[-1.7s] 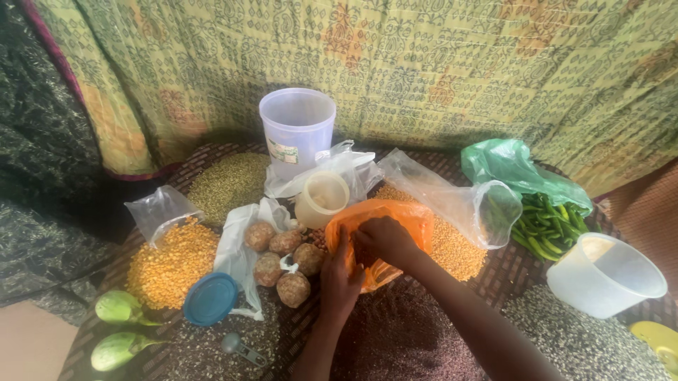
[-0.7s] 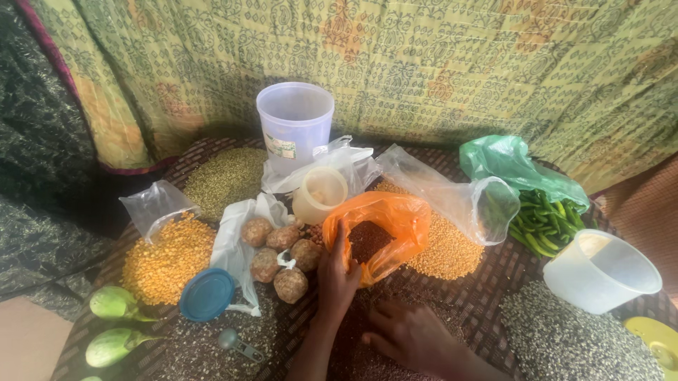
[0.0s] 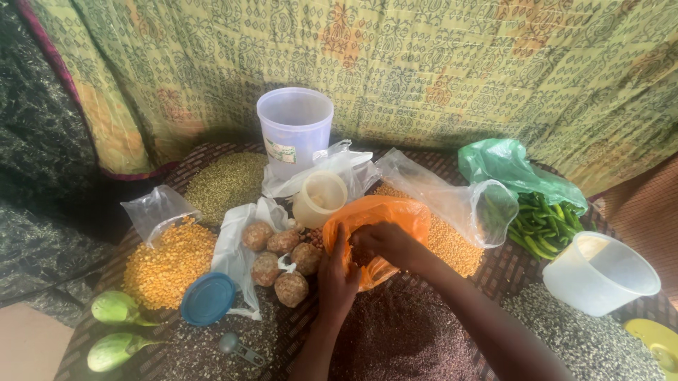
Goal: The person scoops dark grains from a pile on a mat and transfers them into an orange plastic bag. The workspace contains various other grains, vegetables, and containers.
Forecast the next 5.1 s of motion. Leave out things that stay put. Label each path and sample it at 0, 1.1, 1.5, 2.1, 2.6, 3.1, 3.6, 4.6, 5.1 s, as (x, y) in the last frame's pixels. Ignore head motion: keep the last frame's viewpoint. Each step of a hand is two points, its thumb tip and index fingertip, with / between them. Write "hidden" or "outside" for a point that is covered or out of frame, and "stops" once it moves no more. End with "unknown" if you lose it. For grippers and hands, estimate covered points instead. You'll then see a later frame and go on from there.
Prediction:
right hand: (357, 237)/(358, 247) (361, 340)/(364, 327) (367, 329)/(382, 331) (360, 230)/(365, 229) (377, 278)/(380, 272) (386, 337)/(398, 335) (373, 274)/(375, 276) (378, 292)/(371, 283) (372, 346)/(377, 341)

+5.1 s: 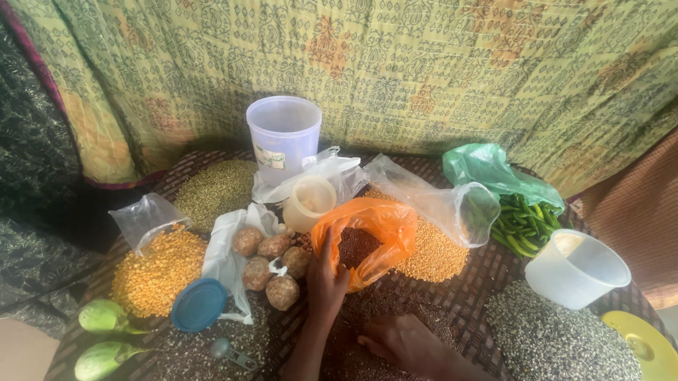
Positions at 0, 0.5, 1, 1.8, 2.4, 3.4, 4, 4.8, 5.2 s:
left hand: (341, 267)/(327, 226) (347, 262)/(328, 228) (346, 261)/(326, 227) (340, 270)/(326, 230) (366, 277)/(342, 226) (364, 274)/(340, 232) (361, 276)/(335, 228) stops
right hand: (363, 343)/(367, 339) (352, 239)/(360, 243) (359, 234)/(353, 232) (385, 313)/(388, 292) (368, 321)/(380, 331) (387, 231)/(378, 218) (380, 343)/(395, 337) (350, 228)/(356, 226) (357, 316)/(369, 308)

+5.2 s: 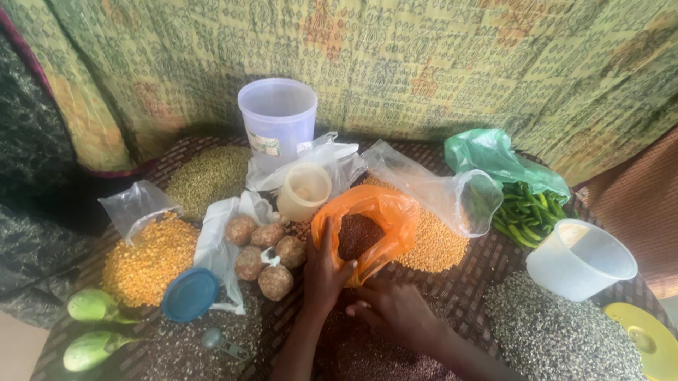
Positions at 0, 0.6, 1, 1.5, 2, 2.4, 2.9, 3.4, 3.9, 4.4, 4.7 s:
right hand: (351, 308)/(364, 300) (351, 323)/(367, 331) (346, 218)/(360, 229) (377, 248)/(358, 252) (355, 343)/(361, 332) (356, 289)/(379, 299) (363, 220)/(358, 215) (340, 311)/(345, 305) (361, 323)/(366, 311) (358, 259)/(373, 270) (348, 215)/(354, 212)

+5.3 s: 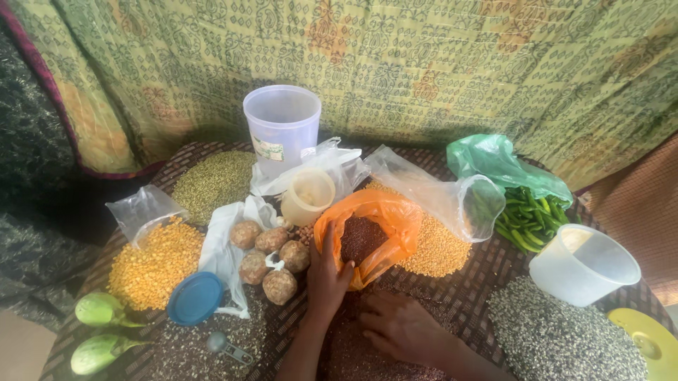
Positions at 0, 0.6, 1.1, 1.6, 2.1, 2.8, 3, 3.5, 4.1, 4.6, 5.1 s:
right hand: (367, 338)/(365, 320) (368, 326)/(381, 330) (353, 219)/(365, 225) (362, 229)/(358, 224) (411, 308)/(425, 299) (373, 292)/(390, 308) (361, 238)/(372, 248) (378, 232)/(359, 226) (374, 328)/(382, 316) (364, 320)/(394, 327) (353, 215)/(362, 214)

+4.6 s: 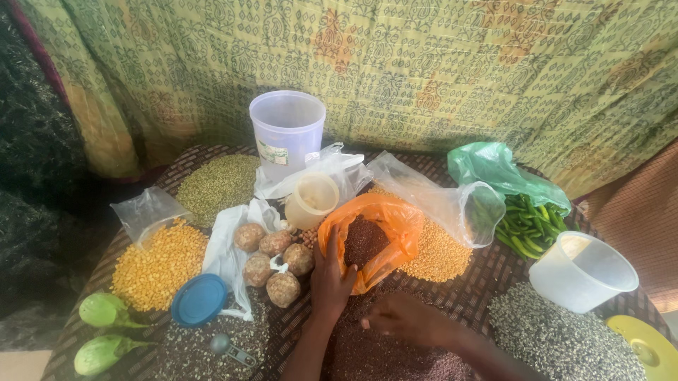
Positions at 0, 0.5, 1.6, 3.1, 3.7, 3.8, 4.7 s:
right hand: (367, 322)/(396, 329) (357, 218)/(365, 217) (384, 324)/(392, 309) (370, 224)/(358, 215) (397, 331)/(388, 286) (402, 352)/(380, 305) (401, 360)/(367, 314)

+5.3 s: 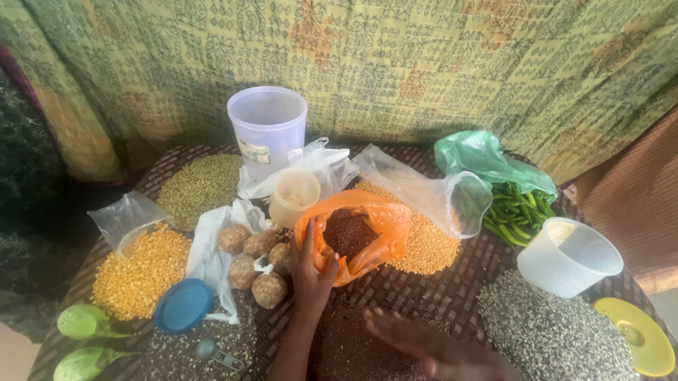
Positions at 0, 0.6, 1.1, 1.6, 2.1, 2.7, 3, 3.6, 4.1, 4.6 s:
left hand: (336, 255)/(310, 220) (336, 254)/(309, 219) (333, 255)/(307, 218) (335, 254)/(309, 217) (336, 254)/(309, 219) (330, 255)/(308, 218) (330, 251)/(309, 220) (329, 252)/(313, 217) (328, 258)/(318, 222) (334, 259)/(331, 226)
right hand: (432, 366)/(377, 321) (436, 361)/(404, 305) (436, 354)/(391, 310) (410, 354)/(366, 305) (394, 343)/(363, 292) (354, 355)/(329, 305) (383, 349)/(336, 339) (353, 370)/(371, 362) (342, 282)/(364, 291) (345, 205)/(352, 197)

